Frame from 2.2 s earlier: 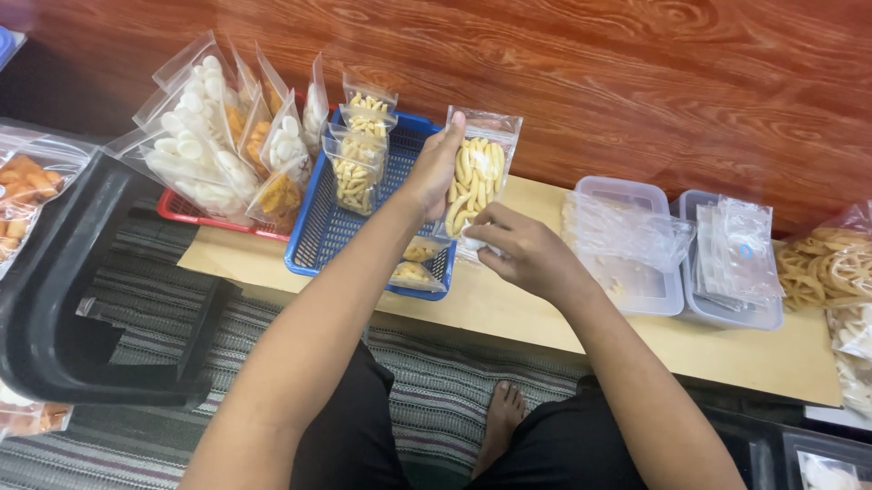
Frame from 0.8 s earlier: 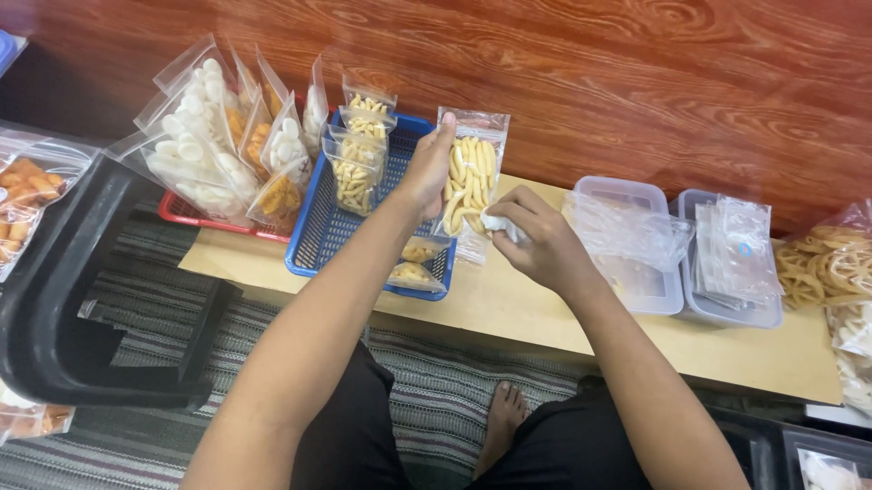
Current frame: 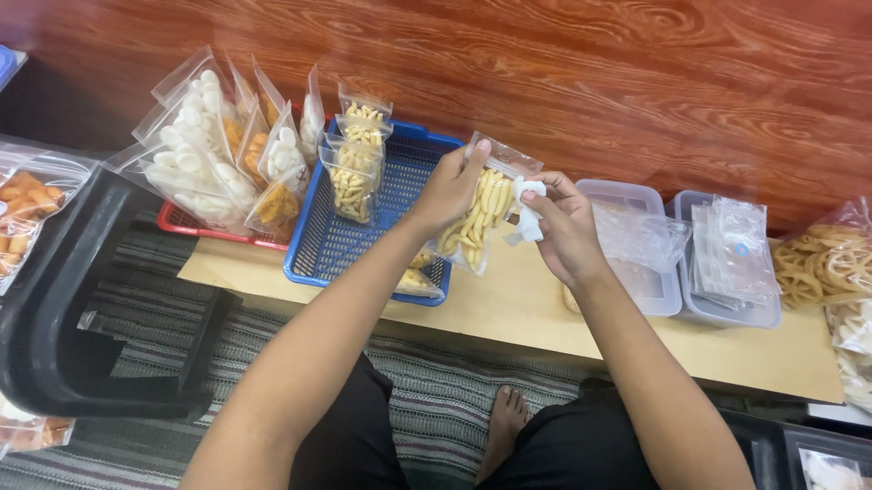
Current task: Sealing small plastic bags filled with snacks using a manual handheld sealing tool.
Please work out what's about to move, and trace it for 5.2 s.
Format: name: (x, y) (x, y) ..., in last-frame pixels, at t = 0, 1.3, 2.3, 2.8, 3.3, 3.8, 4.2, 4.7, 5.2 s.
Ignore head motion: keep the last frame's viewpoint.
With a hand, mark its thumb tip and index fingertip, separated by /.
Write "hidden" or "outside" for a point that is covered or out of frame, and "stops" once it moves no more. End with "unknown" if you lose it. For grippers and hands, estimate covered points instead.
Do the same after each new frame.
crumpled white tissue: (529, 208) (553, 184) (541, 193) (547, 184) (545, 183) (532, 186) (527, 191) (539, 191) (521, 193)
left hand: (488, 144)/(496, 174) (486, 185)/(514, 159) (514, 208)/(518, 198) (525, 209)/(524, 191) (528, 213)/(527, 192) (528, 210)/(527, 189) (531, 218)/(528, 197) stops
right hand: (519, 196)/(526, 183) (543, 175)/(555, 163) (530, 193)/(531, 179) (539, 184)/(543, 171) (536, 184)/(538, 171) (524, 189)/(523, 174) (518, 194)/(515, 180) (534, 194)/(529, 180) (517, 197)/(509, 182)

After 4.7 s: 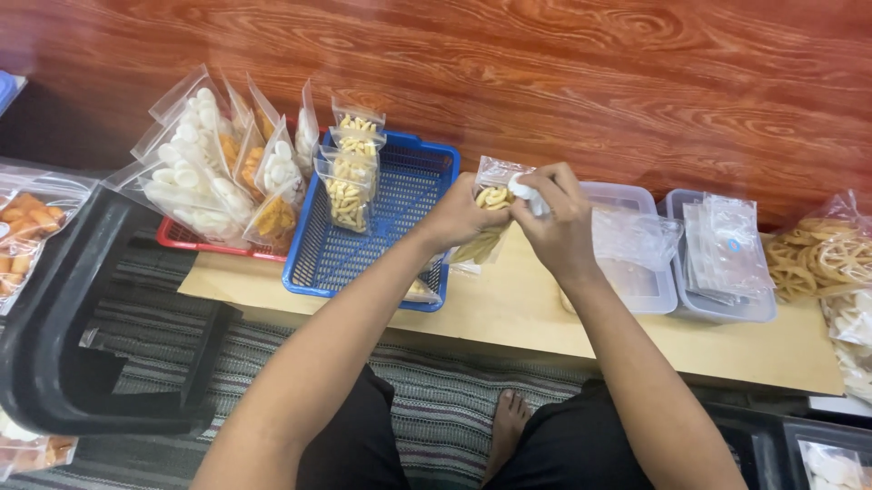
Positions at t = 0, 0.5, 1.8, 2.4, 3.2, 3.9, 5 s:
crumpled white tissue: (527, 193) (510, 196) (505, 186) (508, 187) (510, 192) (516, 187) (525, 201)
left hand: (520, 219)/(516, 199) (519, 221)/(514, 195) (521, 225)/(526, 196) (523, 225)/(531, 203) (520, 227)/(529, 206) (528, 233)/(528, 211) (531, 230)/(535, 200)
right hand: (523, 196)/(517, 183) (507, 199)/(498, 186) (506, 191)/(502, 178) (506, 192)/(504, 179) (507, 197)/(501, 183) (513, 191)/(507, 178) (521, 206)/(511, 193)

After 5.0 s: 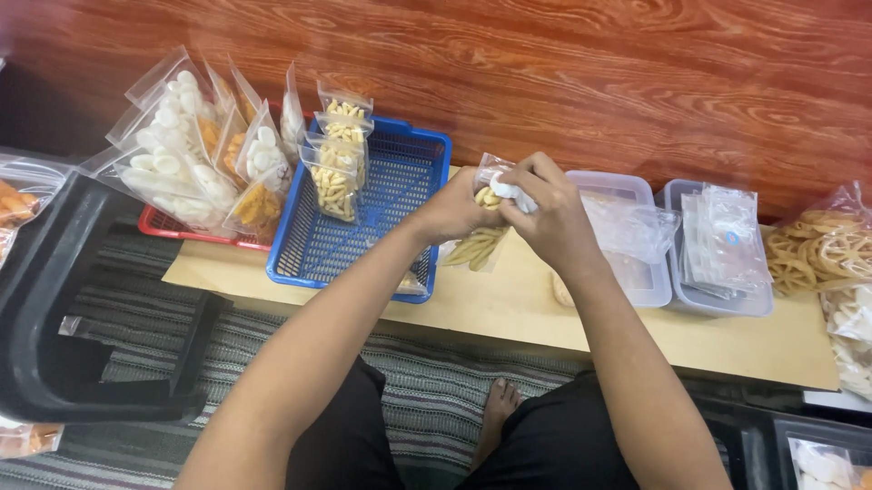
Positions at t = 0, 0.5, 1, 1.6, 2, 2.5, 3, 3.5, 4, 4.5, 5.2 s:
clear zip bag of long yellow snack sticks: (486, 212) (481, 219) (483, 217) (478, 213) (479, 213) (477, 207) (480, 208) (473, 202) (467, 196) stops
crumpled white tissue: (512, 192) (496, 201) (506, 182) (499, 186) (504, 191) (522, 191) (520, 190) (527, 191) (511, 201) (516, 189) (517, 186)
left hand: (520, 223)/(525, 191) (518, 226)/(526, 195) (516, 231)/(521, 200) (511, 219)/(513, 194) (513, 219)/(512, 199) (512, 213)/(510, 188) (517, 218)/(515, 187) (502, 195)/(503, 172) (486, 166)/(485, 161) (478, 163)/(481, 157) (492, 164)/(492, 161)
right hand: (509, 197)/(498, 184) (493, 206)/(481, 195) (502, 186)/(497, 174) (494, 189)/(486, 177) (498, 196)/(489, 185) (511, 194)/(503, 184) (512, 195)/(504, 182) (516, 193)/(511, 180) (501, 206)/(497, 194) (512, 191)/(512, 182) (509, 188)/(501, 177)

